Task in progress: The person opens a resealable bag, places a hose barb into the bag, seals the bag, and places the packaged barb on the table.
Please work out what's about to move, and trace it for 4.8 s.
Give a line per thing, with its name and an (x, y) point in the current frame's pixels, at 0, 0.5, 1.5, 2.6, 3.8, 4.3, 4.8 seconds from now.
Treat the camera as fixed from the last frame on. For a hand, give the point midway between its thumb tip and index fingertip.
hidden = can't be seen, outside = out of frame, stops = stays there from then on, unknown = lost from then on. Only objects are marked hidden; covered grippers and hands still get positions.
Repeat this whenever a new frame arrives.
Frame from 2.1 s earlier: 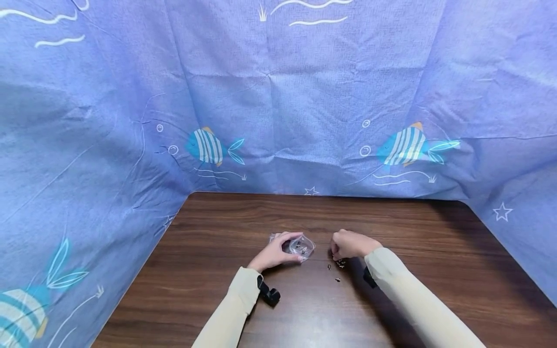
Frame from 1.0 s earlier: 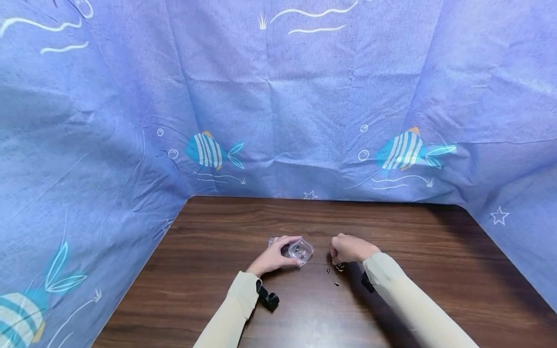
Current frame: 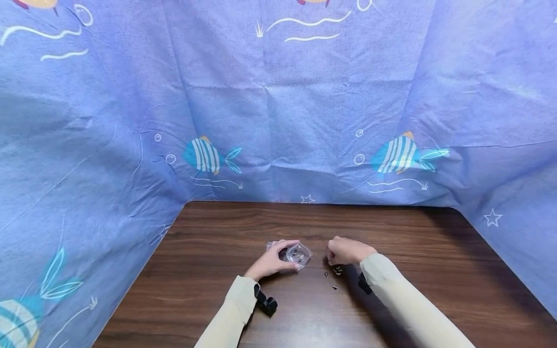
small metal hose barb: (331, 263) (320, 253) (306, 247) hidden hidden hidden hidden
right hand: (337, 264) (323, 256) (307, 252) (321, 256) (339, 268) stops

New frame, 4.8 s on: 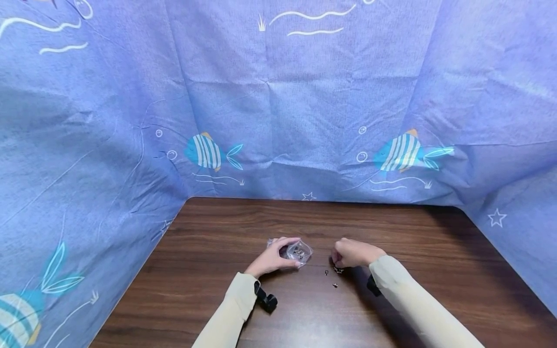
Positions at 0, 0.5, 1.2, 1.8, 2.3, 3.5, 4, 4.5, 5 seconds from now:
small metal hose barb: (336, 266) (330, 258) (317, 248) (309, 248) (305, 247) hidden hidden hidden hidden
right hand: (342, 267) (339, 260) (320, 252) (311, 250) (307, 250) (322, 254) (334, 262) (346, 274) (344, 276)

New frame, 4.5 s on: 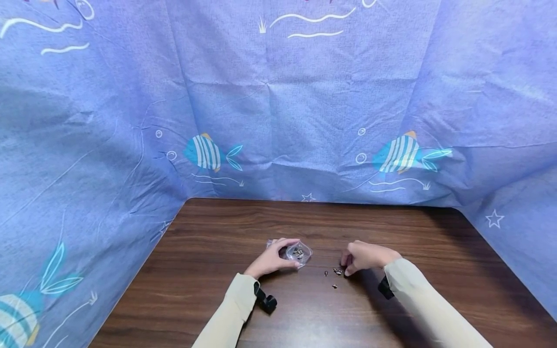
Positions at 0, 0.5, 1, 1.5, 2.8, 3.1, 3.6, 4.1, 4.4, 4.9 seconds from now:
small metal hose barb: hidden hidden (339, 272) (339, 271) (327, 255) (319, 250) (312, 247) (306, 248) hidden hidden
right hand: (345, 274) (344, 277) (344, 276) (343, 274) (331, 256) (322, 252) (313, 250) (307, 252) (308, 252) (324, 260)

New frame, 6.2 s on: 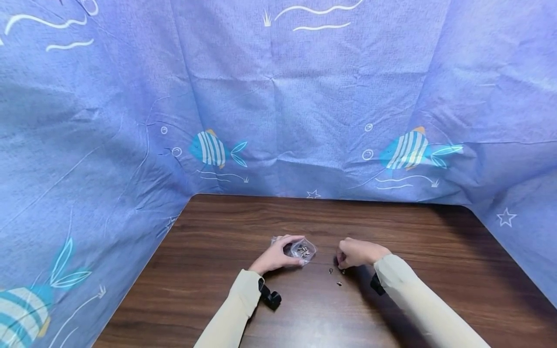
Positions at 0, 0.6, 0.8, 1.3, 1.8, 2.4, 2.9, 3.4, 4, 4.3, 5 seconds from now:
small metal hose barb: (344, 273) (344, 273) (344, 273) (344, 273) (344, 273) (344, 273) (344, 273) (344, 273) (343, 273) (342, 273) (334, 259)
small metal hose barb: (339, 267) (334, 260) (329, 257) (316, 248) (310, 247) hidden hidden hidden hidden hidden hidden
right hand: (345, 270) (340, 262) (334, 259) (318, 252) (311, 252) (325, 255) (338, 267) (344, 277) (345, 276) (344, 275) (336, 261)

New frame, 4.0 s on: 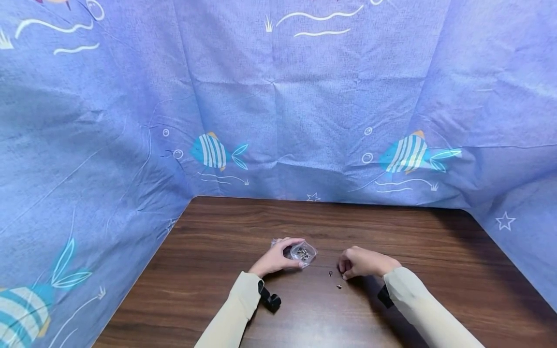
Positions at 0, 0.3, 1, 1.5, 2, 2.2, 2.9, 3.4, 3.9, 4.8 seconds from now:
small metal hose barb: (343, 276) (342, 275) (334, 261) (326, 255) (317, 251) (314, 251) hidden hidden hidden hidden
right hand: (344, 278) (344, 277) (336, 263) (328, 257) (319, 255) (315, 255) (315, 256) (331, 270) (333, 277) (333, 279)

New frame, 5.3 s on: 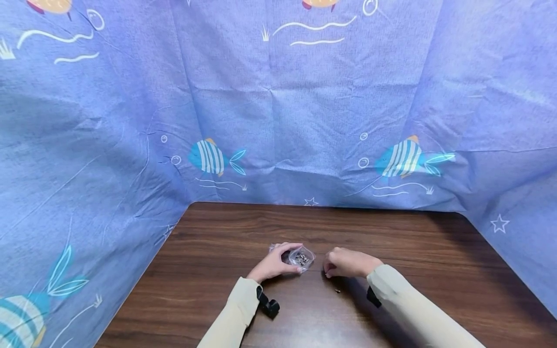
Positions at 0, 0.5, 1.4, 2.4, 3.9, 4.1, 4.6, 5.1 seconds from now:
small metal hose barb: (338, 291) (338, 291) (338, 291) (338, 291) (336, 289) (336, 288) (330, 282) (319, 266)
small metal hose barb: (327, 276) (318, 260) (305, 253) hidden hidden hidden hidden hidden
right hand: (329, 279) (321, 263) (305, 256) (338, 292) (338, 292) (338, 291) (334, 283) (322, 268)

